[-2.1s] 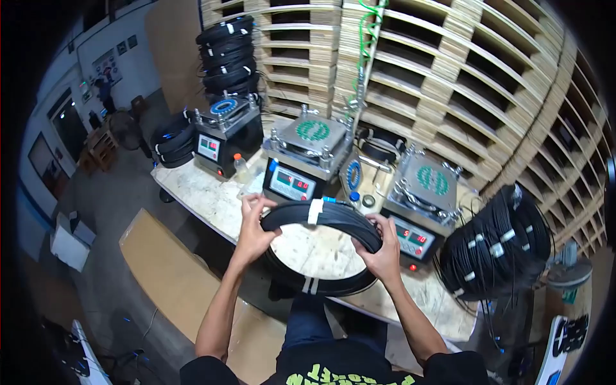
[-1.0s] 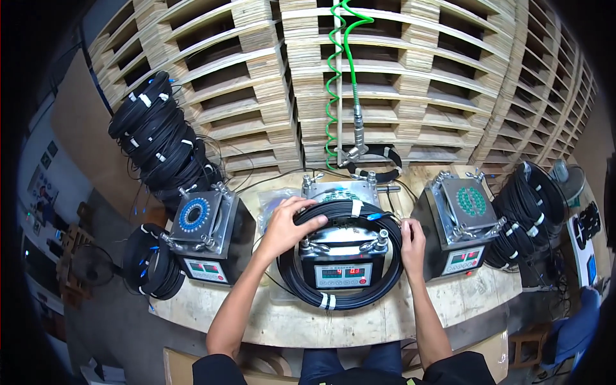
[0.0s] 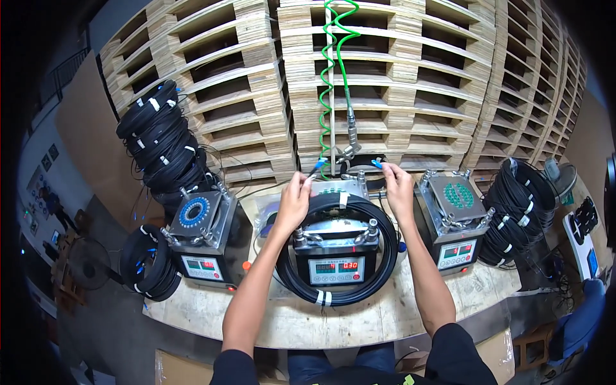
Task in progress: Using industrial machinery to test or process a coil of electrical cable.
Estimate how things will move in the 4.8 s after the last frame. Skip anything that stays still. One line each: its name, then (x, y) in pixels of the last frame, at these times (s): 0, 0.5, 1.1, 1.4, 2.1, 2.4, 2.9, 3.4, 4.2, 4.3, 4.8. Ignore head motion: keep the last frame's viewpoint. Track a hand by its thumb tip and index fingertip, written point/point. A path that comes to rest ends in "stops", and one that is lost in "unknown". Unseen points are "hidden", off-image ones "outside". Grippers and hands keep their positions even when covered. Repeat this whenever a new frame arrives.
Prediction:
left hand: (309, 180)/(307, 184) (293, 189)/(295, 183) (310, 179)/(312, 180) (306, 177)/(308, 181) (307, 180)/(307, 183) (309, 182)/(310, 185) (318, 186)/(317, 181) (318, 191)/(321, 185) (322, 188)/(323, 185) (322, 190)/(323, 185) (326, 192)/(322, 186)
right hand: (385, 164)/(383, 165) (347, 161)/(347, 161) (346, 190)/(345, 185) (348, 187)/(346, 186) (343, 195)/(343, 187) (343, 192)/(339, 184) (363, 209)/(369, 192) (365, 208)/(366, 203) (370, 212)/(370, 207) stops

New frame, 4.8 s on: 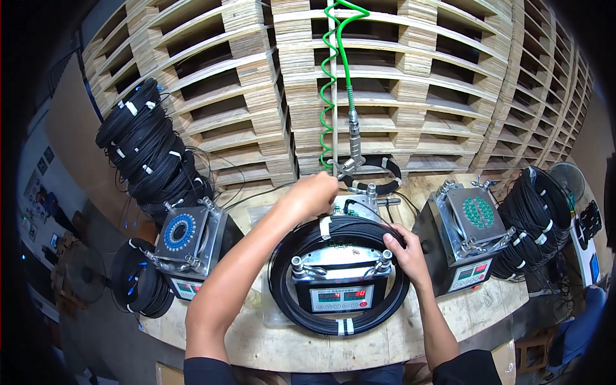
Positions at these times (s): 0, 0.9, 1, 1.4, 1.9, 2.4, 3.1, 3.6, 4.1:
left hand: (331, 209)/(326, 202) (319, 182)/(333, 188) (322, 182)/(335, 188) (323, 187)/(337, 190) (320, 183)/(335, 188) (309, 176)/(321, 172) (301, 161)/(318, 173) (295, 177)/(293, 180) (293, 176)/(296, 187)
right hand: (385, 236)/(381, 227) (359, 181)/(365, 187) (370, 180)/(372, 189) (376, 177)/(374, 176) (374, 173)/(372, 170) (373, 174)/(379, 169) (373, 176)/(376, 175) stops

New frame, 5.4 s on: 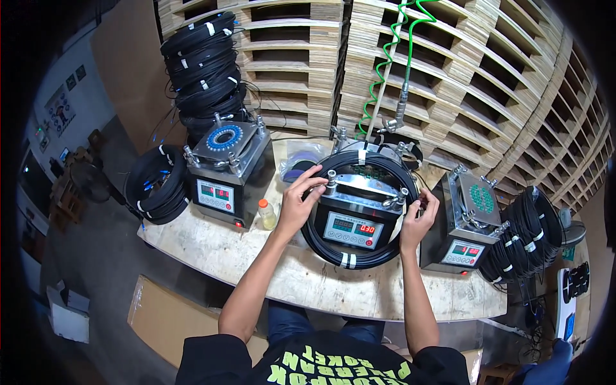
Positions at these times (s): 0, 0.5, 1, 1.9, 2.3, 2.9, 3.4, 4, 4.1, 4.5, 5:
left hand: (327, 190)/(326, 182) (317, 187)/(311, 167) (324, 196)/(316, 191) (316, 185)/(309, 187) (316, 185)/(309, 187) (316, 187)/(309, 188) (318, 181)/(311, 183) (320, 183)/(314, 184) (319, 182)/(313, 184) (318, 184)/(314, 185) (304, 167)/(313, 172)
right hand: (419, 203)/(423, 191) (419, 205)/(422, 193) (407, 212)/(414, 200) (413, 208)/(419, 203) (414, 209)/(414, 209) (411, 212)/(414, 215) (377, 235)/(387, 227) (366, 241)/(375, 233) (367, 240)/(375, 232) (368, 239)/(377, 233) (435, 190)/(424, 189)

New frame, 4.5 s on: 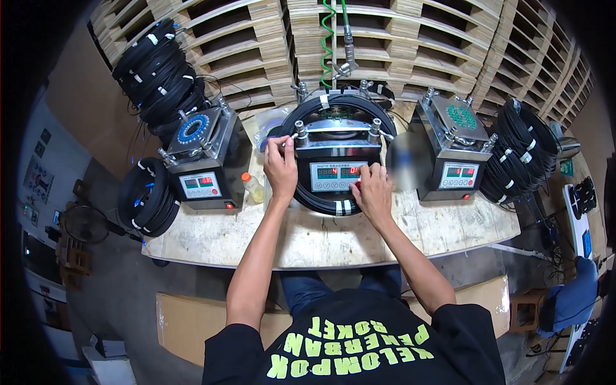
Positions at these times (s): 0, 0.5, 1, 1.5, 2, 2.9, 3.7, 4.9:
left hand: (290, 140)/(288, 143) (274, 130)/(285, 134) (277, 131)/(284, 145) (279, 131)/(272, 128) (292, 145)/(288, 143) (296, 84)/(297, 93) (300, 88)/(298, 86) (307, 75)/(290, 85)
right hand: (357, 182)/(364, 173) (410, 116)/(399, 119) (403, 121)/(395, 140) (406, 118)/(404, 123) (386, 140)/(392, 142) (372, 83)/(371, 87) (371, 82)/(369, 89) (364, 77)/(367, 86)

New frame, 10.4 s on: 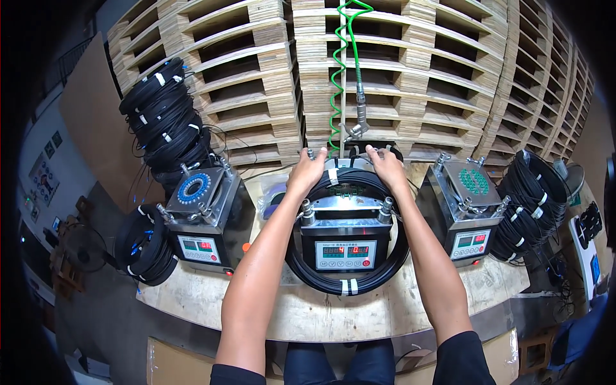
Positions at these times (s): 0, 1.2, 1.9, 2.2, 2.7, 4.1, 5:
right hand: (367, 145)/(376, 152) (375, 142)/(380, 149) stops

